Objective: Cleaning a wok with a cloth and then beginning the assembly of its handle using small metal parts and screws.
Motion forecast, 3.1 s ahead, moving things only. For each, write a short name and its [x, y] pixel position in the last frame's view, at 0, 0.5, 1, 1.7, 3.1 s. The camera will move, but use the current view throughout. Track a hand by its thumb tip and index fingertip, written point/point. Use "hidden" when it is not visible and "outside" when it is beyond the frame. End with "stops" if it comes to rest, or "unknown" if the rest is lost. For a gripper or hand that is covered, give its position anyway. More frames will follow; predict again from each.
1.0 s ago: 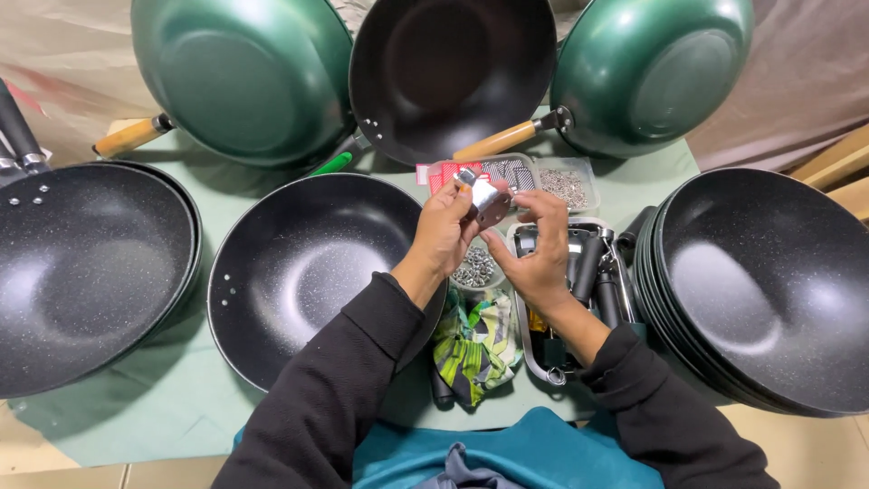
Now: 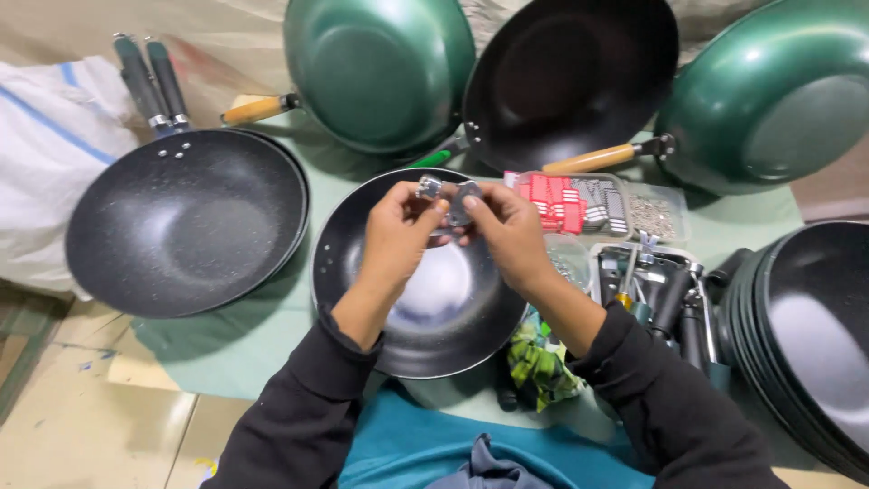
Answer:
shiny metal handle bracket: [447, 198] [313, 246] [301, 272] [307, 285] [292, 286]
black speckled wok without a handle: [422, 276] [422, 276] [425, 274] [435, 297] [431, 298]
left hand: [449, 201]/[443, 194] [320, 252]/[311, 226] [313, 274]/[297, 257] [315, 287]/[306, 273] [301, 281]/[307, 285]
right hand: [468, 197]/[460, 191] [331, 243]/[327, 238] [338, 317]/[337, 303] [353, 357]/[345, 338] [365, 368]/[341, 340]

